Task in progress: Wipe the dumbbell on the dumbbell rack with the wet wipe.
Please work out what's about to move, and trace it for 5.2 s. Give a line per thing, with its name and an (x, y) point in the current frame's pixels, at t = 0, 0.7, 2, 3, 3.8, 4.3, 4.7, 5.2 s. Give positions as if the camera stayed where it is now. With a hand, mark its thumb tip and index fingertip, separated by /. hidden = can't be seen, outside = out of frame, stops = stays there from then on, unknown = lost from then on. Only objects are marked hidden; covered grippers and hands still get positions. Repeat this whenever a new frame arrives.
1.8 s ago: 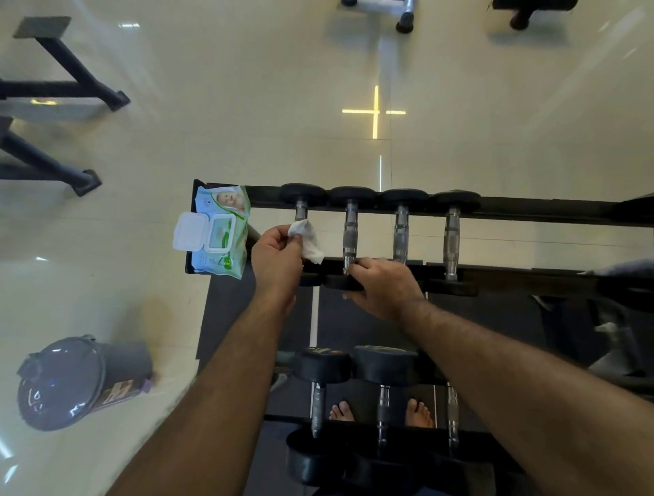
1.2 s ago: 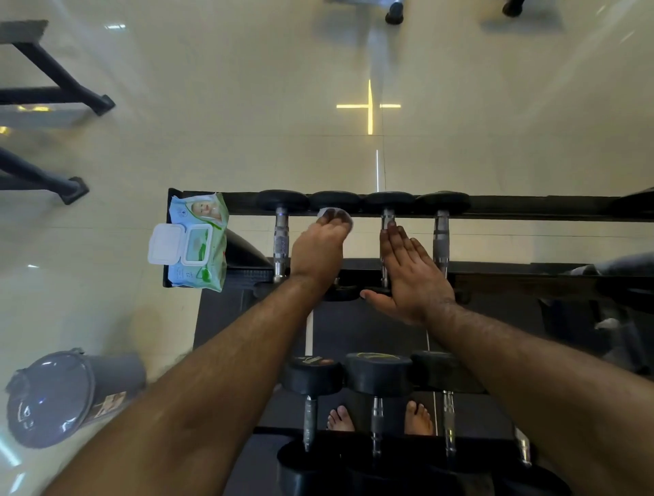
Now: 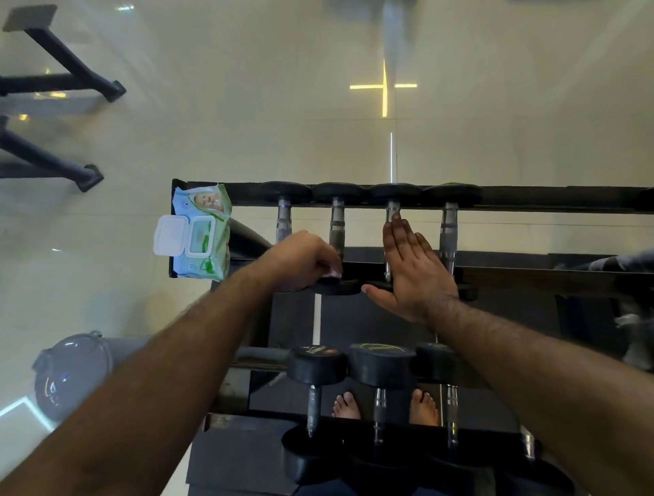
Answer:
white wet wipe: (331, 273) (331, 222) (314, 248) (403, 245) (405, 256) (410, 273) (410, 245) (398, 242)
left hand: (332, 264)/(344, 265) (323, 221)/(334, 216) (307, 242)/(314, 240) (391, 236)/(395, 237) (411, 253)/(405, 252) (410, 267)/(406, 268) (401, 243)/(405, 245) (391, 251)/(398, 248)
right hand: (365, 282)/(391, 223) (365, 282)/(391, 222) (364, 284)/(389, 224) (475, 276)/(505, 199) (473, 265)/(502, 201) (473, 265)/(500, 202) stops

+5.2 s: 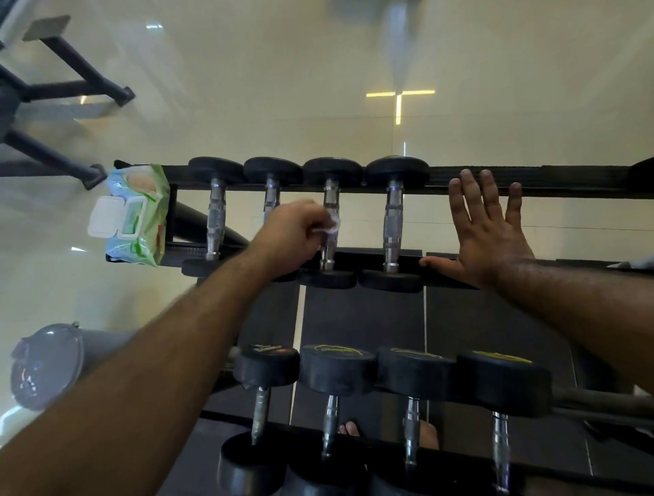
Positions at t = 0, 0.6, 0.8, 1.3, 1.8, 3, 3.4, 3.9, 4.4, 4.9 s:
white wet wipe: (330, 224) (311, 250) (321, 255) (315, 242) (309, 227) (245, 244) (286, 196) (335, 223) (337, 228) (321, 265)
left hand: (322, 234)/(330, 231) (307, 248)/(317, 247) (326, 240)/(331, 240) (335, 212)/(346, 213) (313, 223)/(314, 217) (233, 243)/(230, 232) (290, 193)/(289, 187) (327, 246)/(350, 238) (325, 239)/(347, 239) (316, 260)/(333, 261)
right hand: (421, 256)/(454, 185) (421, 256)/(454, 185) (420, 256)/(454, 182) (421, 256)/(454, 185) (418, 251)/(456, 184) (308, 290)/(318, 266) (331, 274)/(403, 197) (333, 286)/(404, 199) stops

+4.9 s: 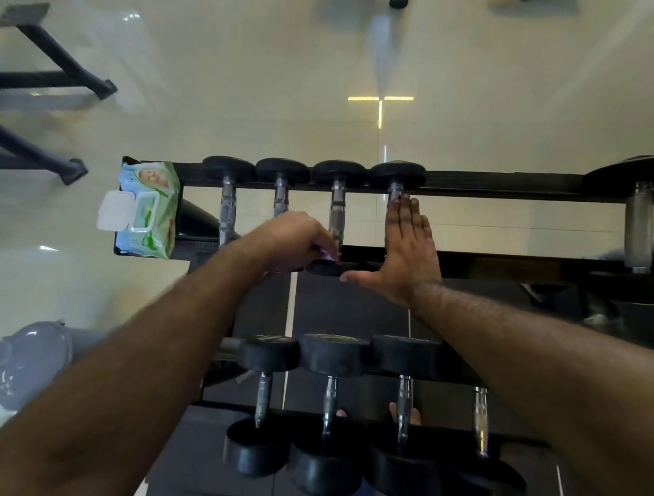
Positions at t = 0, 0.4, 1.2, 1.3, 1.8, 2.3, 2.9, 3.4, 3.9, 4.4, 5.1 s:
white wet wipe: (329, 256) (331, 254) (336, 187) (331, 213) (289, 216) (233, 220) (250, 227) (316, 186) (336, 201) (340, 199) (334, 198)
left hand: (325, 251)/(340, 252) (329, 254)/(339, 254) (327, 187)/(330, 179) (324, 216)/(329, 214) (319, 246)/(328, 245) (228, 223)/(229, 210) (245, 230)/(246, 220) (307, 194)/(314, 179) (324, 226)/(348, 211) (323, 231)/(348, 221) (331, 212)/(342, 201)
right hand: (341, 272)/(399, 199) (340, 272)/(399, 198) (338, 272)/(398, 198) (338, 271)/(398, 198) (338, 271)/(396, 198) (306, 281)/(310, 254) (312, 278)/(320, 259) (323, 268)/(387, 192) stops

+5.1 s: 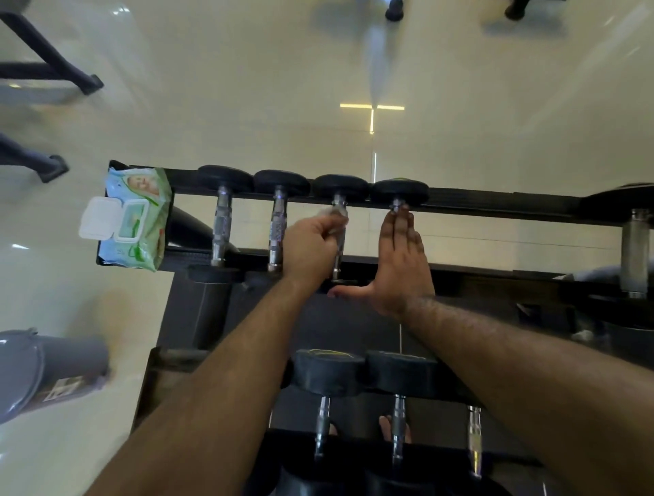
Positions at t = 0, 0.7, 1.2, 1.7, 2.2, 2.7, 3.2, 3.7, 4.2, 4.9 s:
white wet wipe: (336, 214) (322, 254) (344, 264) (328, 247) (382, 232) (412, 206) (422, 203) (402, 232) (387, 226) (407, 263)
left hand: (333, 228)/(344, 217) (308, 247)/(324, 243) (330, 258)/(348, 259) (318, 239)/(331, 238) (376, 227)/(386, 224) (398, 227)/(410, 207) (400, 221)/(414, 204) (394, 222)/(402, 218) (376, 231)/(382, 229) (394, 264)/(405, 262)
right hand: (327, 286)/(394, 210) (326, 289)/(392, 211) (326, 289)/(391, 210) (326, 287)/(392, 209) (417, 278)/(458, 204) (443, 279)/(474, 201) (445, 283)/(476, 202) (445, 281)/(473, 202) (443, 269)/(469, 205) (441, 270)/(469, 204)

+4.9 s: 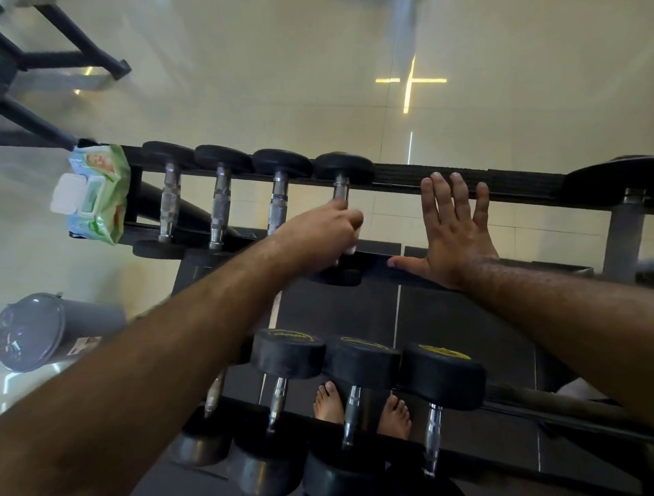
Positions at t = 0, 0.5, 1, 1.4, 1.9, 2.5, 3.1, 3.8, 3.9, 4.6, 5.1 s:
white wet wipe: (350, 246) (325, 257) (283, 226) (226, 215) (260, 204) hidden hidden (337, 208) (339, 196) (327, 254) (319, 252)
left hand: (335, 247)/(350, 245) (317, 251)/(328, 252) (277, 226)/(283, 217) (216, 212)/(216, 204) (255, 203)/(260, 198) (338, 211)/(352, 190) (342, 225)/(359, 217) (332, 199)/(340, 196) (332, 190)/(335, 189) (318, 248)/(334, 250) (308, 249)/(323, 250)
right hand: (388, 255)/(429, 183) (389, 254)/(430, 181) (296, 290)/(310, 250) (302, 262)/(303, 255) (306, 293)/(326, 256) (370, 262)/(430, 180) (372, 266)/(430, 183) (372, 261)/(430, 182) (371, 261)/(430, 182) (374, 259)/(432, 181) (372, 253)/(433, 179)

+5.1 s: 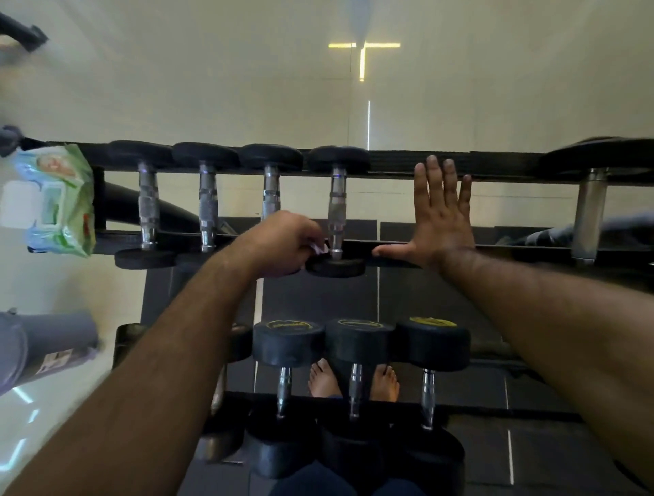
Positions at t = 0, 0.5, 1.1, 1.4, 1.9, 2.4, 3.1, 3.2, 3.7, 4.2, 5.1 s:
white wet wipe: (320, 248) (246, 195) (275, 212) (311, 185) (339, 239) (346, 247) (330, 182) (336, 217) (361, 254) (331, 251) (329, 232)
left hand: (309, 245)/(323, 244) (231, 190)/(229, 181) (260, 211)/(266, 202) (303, 187)/(307, 167) (329, 227)/(352, 225) (337, 234)/(357, 243) (323, 183)/(334, 175) (325, 211)/(337, 207) (360, 255)/(374, 250) (328, 249)/(333, 251) (321, 226)/(315, 206)
right hand: (372, 243)/(422, 165) (315, 267)/(313, 246) (305, 288)/(321, 242) (366, 242)/(418, 159) (365, 247)/(413, 163) (366, 249)/(412, 164) (366, 247)/(412, 163) (364, 247)/(411, 163) (364, 250)/(410, 164) (366, 248)/(412, 164) (367, 222)/(417, 161)

